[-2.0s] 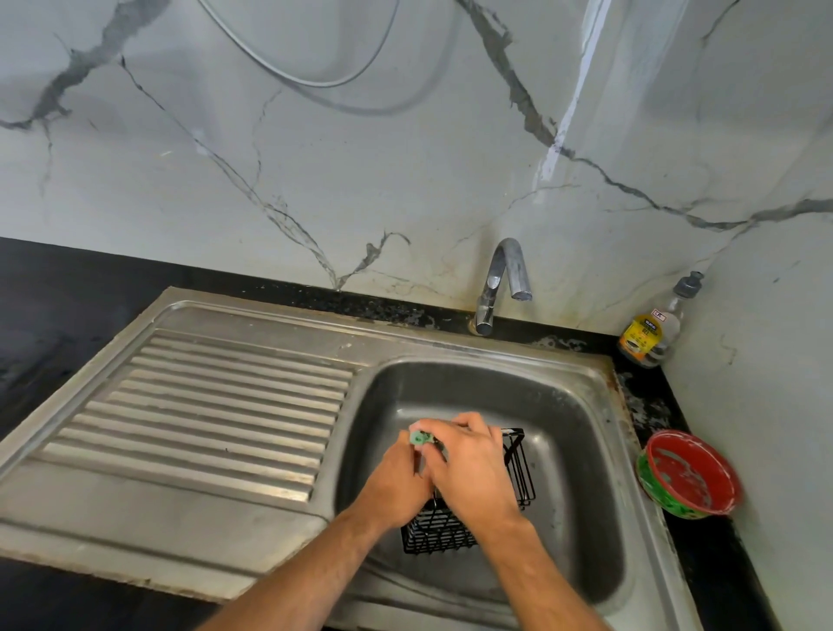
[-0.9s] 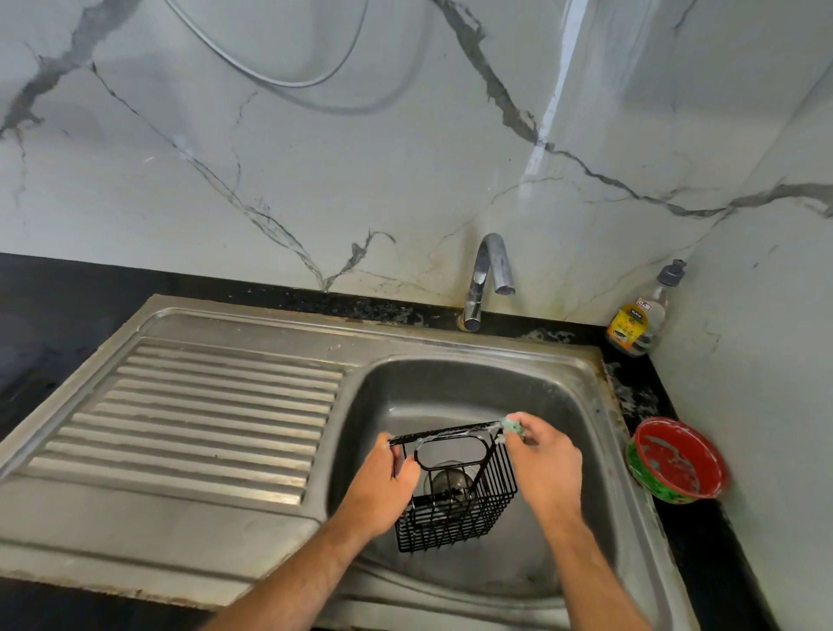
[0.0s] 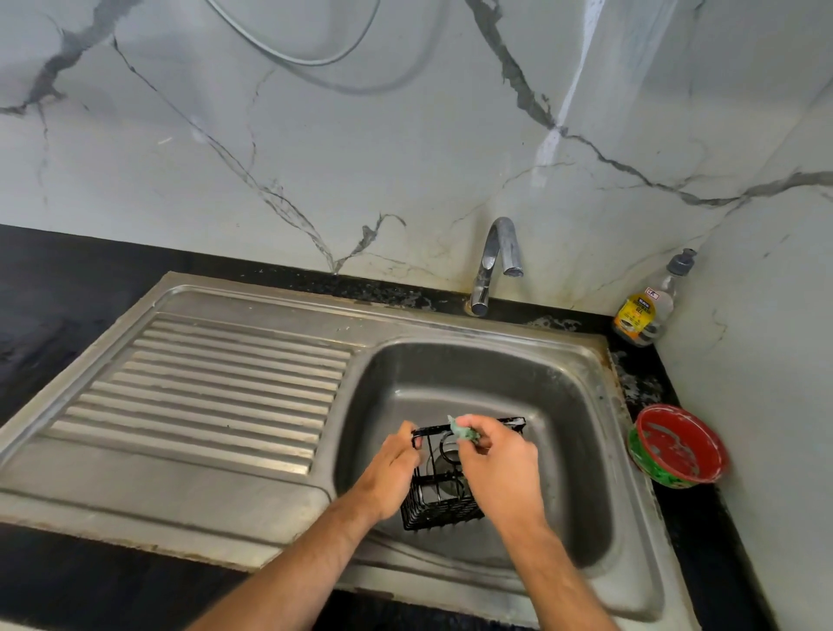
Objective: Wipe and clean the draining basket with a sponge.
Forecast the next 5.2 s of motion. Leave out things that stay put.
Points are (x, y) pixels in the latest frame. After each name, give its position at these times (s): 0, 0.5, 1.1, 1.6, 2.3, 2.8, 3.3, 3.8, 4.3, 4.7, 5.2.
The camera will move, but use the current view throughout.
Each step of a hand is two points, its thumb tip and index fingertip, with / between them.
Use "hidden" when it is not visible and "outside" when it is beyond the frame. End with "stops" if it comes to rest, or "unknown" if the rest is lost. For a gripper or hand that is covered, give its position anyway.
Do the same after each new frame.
black wire draining basket: (453, 474) (451, 456) (455, 456) (446, 452) (459, 464) (458, 466) (455, 469) (453, 475) (454, 474) (463, 461) (461, 455)
small green sponge: (462, 431) (433, 450) (438, 449) (452, 458) (474, 440) (471, 425) (472, 433) (508, 436) (485, 440) (476, 439) (475, 438)
left hand: (422, 451)/(418, 456) (428, 452)/(433, 461) (424, 451)/(432, 465) (411, 455)/(416, 430) (424, 450)/(434, 437) (462, 464)/(427, 417) (429, 450)/(425, 418) (412, 462)/(415, 416) (417, 457)/(419, 421) (438, 408)/(430, 427) (433, 400)/(440, 421)
right hand: (464, 440)/(456, 420) (437, 466)/(433, 450) (440, 475)/(438, 450) (449, 462)/(449, 451) (470, 441)/(469, 425) (470, 428)/(465, 408) (460, 437)/(452, 421) (509, 437)/(501, 421) (487, 443)/(484, 425) (468, 444)/(472, 430) (469, 442)/(468, 454)

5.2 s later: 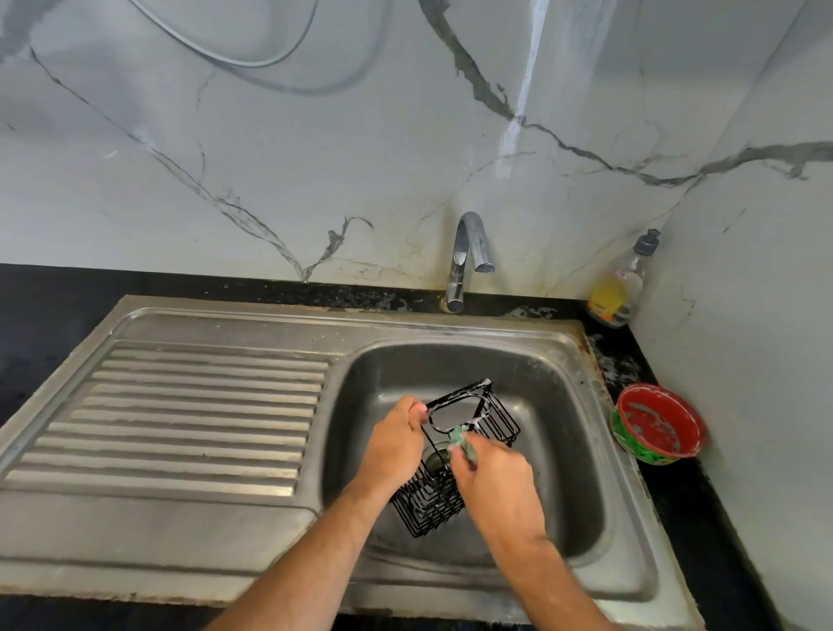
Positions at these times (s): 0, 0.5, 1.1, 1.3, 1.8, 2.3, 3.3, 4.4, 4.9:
black wire draining basket: (449, 458) (440, 454) (445, 456) (445, 454) (438, 454) (439, 454) (440, 462) (438, 466) (432, 474)
small green sponge: (461, 440) (438, 433) (456, 454) (455, 472) (460, 436) (478, 444) (481, 418) (489, 434) (479, 442)
left hand: (415, 404)/(425, 425) (411, 398)/(406, 422) (416, 395)/(411, 420) (412, 396)/(406, 420) (408, 394)/(403, 419) (409, 389)/(403, 416) (411, 400)/(412, 425) (397, 401)/(398, 429) (472, 485)/(444, 389)
right hand: (455, 444)/(455, 456) (434, 440)/(437, 446) (450, 457)/(474, 471) (454, 480)/(473, 488) (460, 439)/(449, 435) (472, 436)/(467, 425) (479, 426)/(479, 431) (485, 436)/(482, 440) (475, 442)/(468, 448)

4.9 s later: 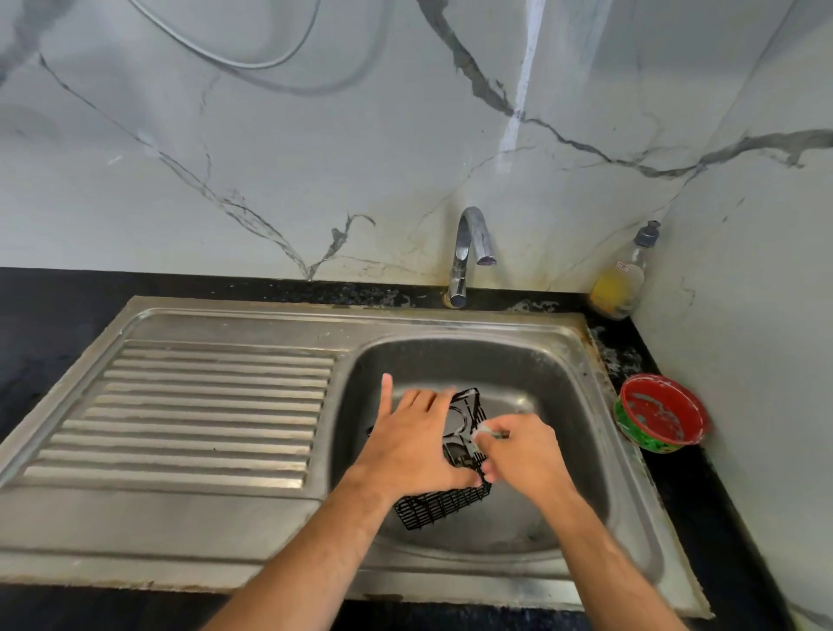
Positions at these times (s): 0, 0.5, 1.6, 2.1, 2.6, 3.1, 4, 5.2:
black wire draining basket: (439, 464) (424, 454) (416, 461) (426, 462) (432, 452) (425, 460) (444, 458) (446, 452)
small green sponge: (484, 432) (456, 404) (441, 429) (424, 424) (423, 464) (422, 422) (422, 440) (403, 425)
left hand: (478, 474)/(449, 382) (469, 444)/(427, 370) (450, 464)/(407, 377) (435, 485)/(389, 421) (429, 485)/(387, 426) (426, 488)/(380, 437) (417, 502)/(387, 434) (413, 491)/(373, 430)
right hand: (480, 433)/(474, 438) (452, 406)/(453, 408) (460, 426)/(430, 426) (434, 431)/(419, 416) (430, 471)/(413, 464) (422, 428)/(419, 412) (427, 444)/(414, 426) (413, 427)/(398, 418)

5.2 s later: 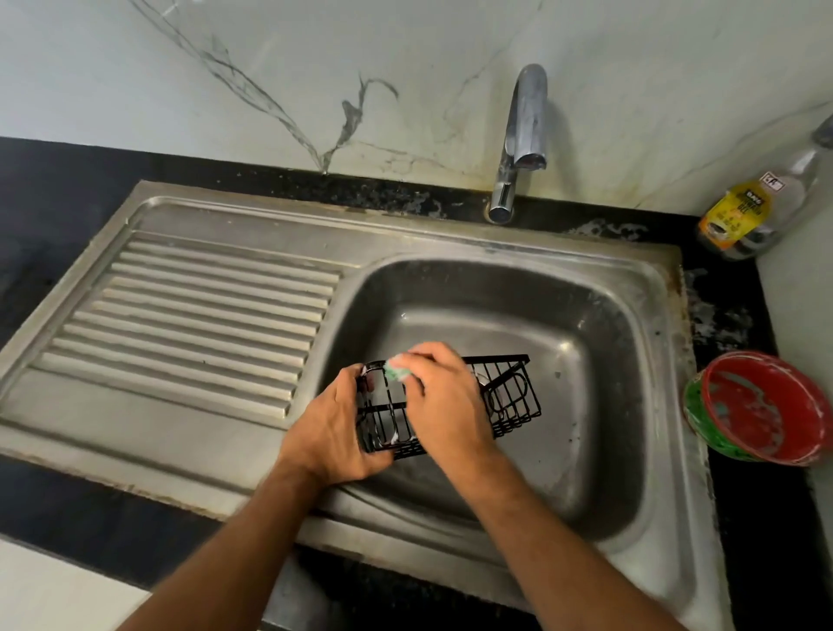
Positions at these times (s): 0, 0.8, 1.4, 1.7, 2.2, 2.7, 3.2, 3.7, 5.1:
small green sponge: (396, 372) (450, 355) (469, 356) (421, 371) (404, 402) (391, 409) (395, 400) (393, 408) (402, 396)
right hand: (407, 376)/(391, 362) (470, 358)/(461, 340) (481, 362)/(471, 338) (414, 374)/(412, 365) (385, 399)/(388, 389) (388, 424)/(399, 431) (395, 393)/(384, 382) (377, 404)/(379, 394) (389, 391)/(395, 392)

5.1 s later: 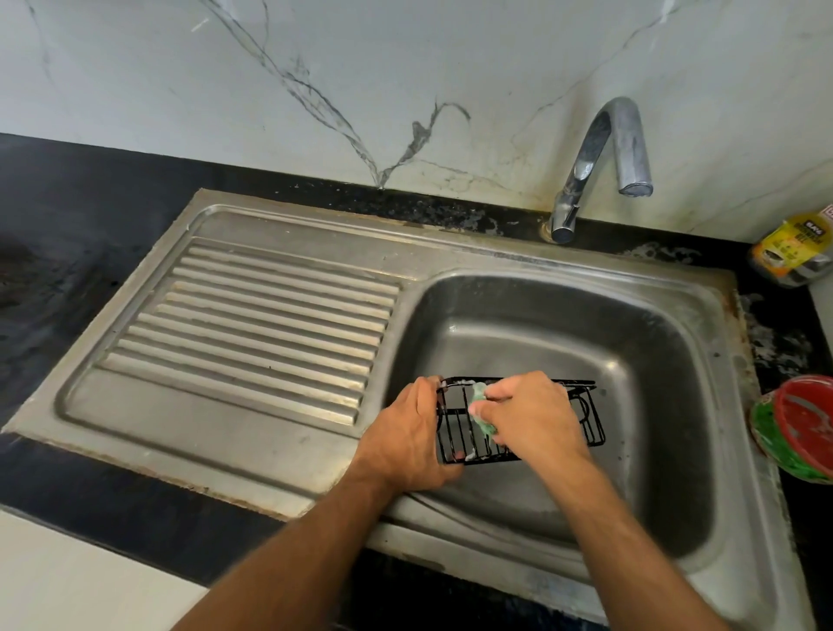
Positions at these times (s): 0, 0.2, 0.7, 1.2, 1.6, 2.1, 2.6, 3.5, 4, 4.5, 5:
small green sponge: (482, 407) (490, 450) (478, 410) (494, 393) (497, 386) (493, 403) (503, 393) (517, 391) (514, 392) (518, 389) (519, 399)
left hand: (469, 456)/(444, 380) (472, 458)/(445, 380) (474, 452)/(443, 372) (472, 449)/(439, 365) (474, 446)/(438, 362) (473, 446)/(437, 363) (475, 443)/(439, 361) (469, 447)/(439, 368) stops
right hand: (467, 402)/(474, 404) (478, 452)/(490, 461) (479, 417)/(479, 406) (491, 393)/(494, 386) (511, 386)/(495, 371) (488, 400)/(492, 384) (506, 396)/(506, 411) (514, 378)/(517, 386) (511, 383)/(514, 392) (509, 386)/(513, 400) (515, 389)/(518, 407)

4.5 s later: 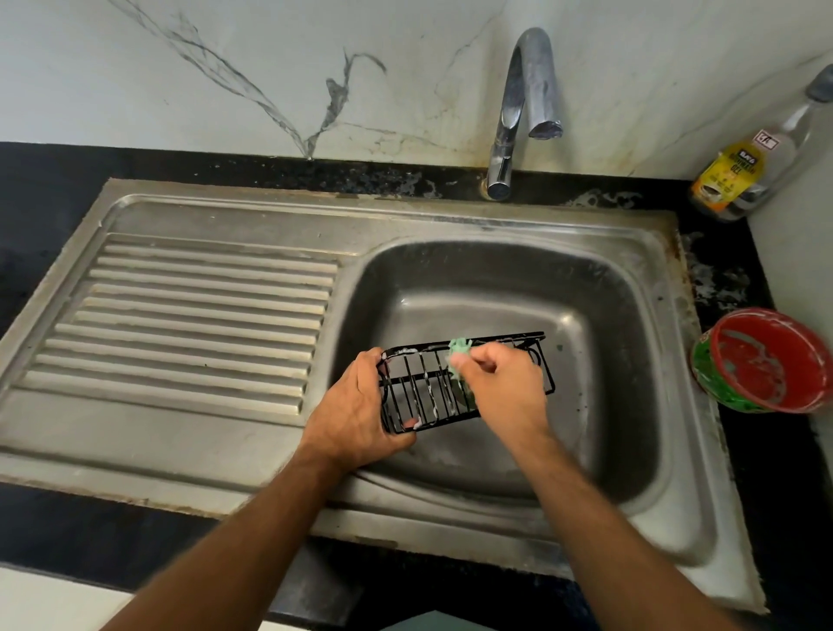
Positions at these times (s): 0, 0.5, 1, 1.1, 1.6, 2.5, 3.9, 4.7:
small green sponge: (459, 358) (462, 367) (459, 369) (461, 354) (458, 382) (468, 379) (483, 375) (488, 354)
right hand: (450, 355)/(456, 369) (457, 357)/(461, 375) (459, 367)/(458, 374) (462, 352)/(457, 351) (472, 384)/(459, 382) (484, 374)/(472, 382) (489, 379)/(484, 361) (491, 343)/(486, 353)

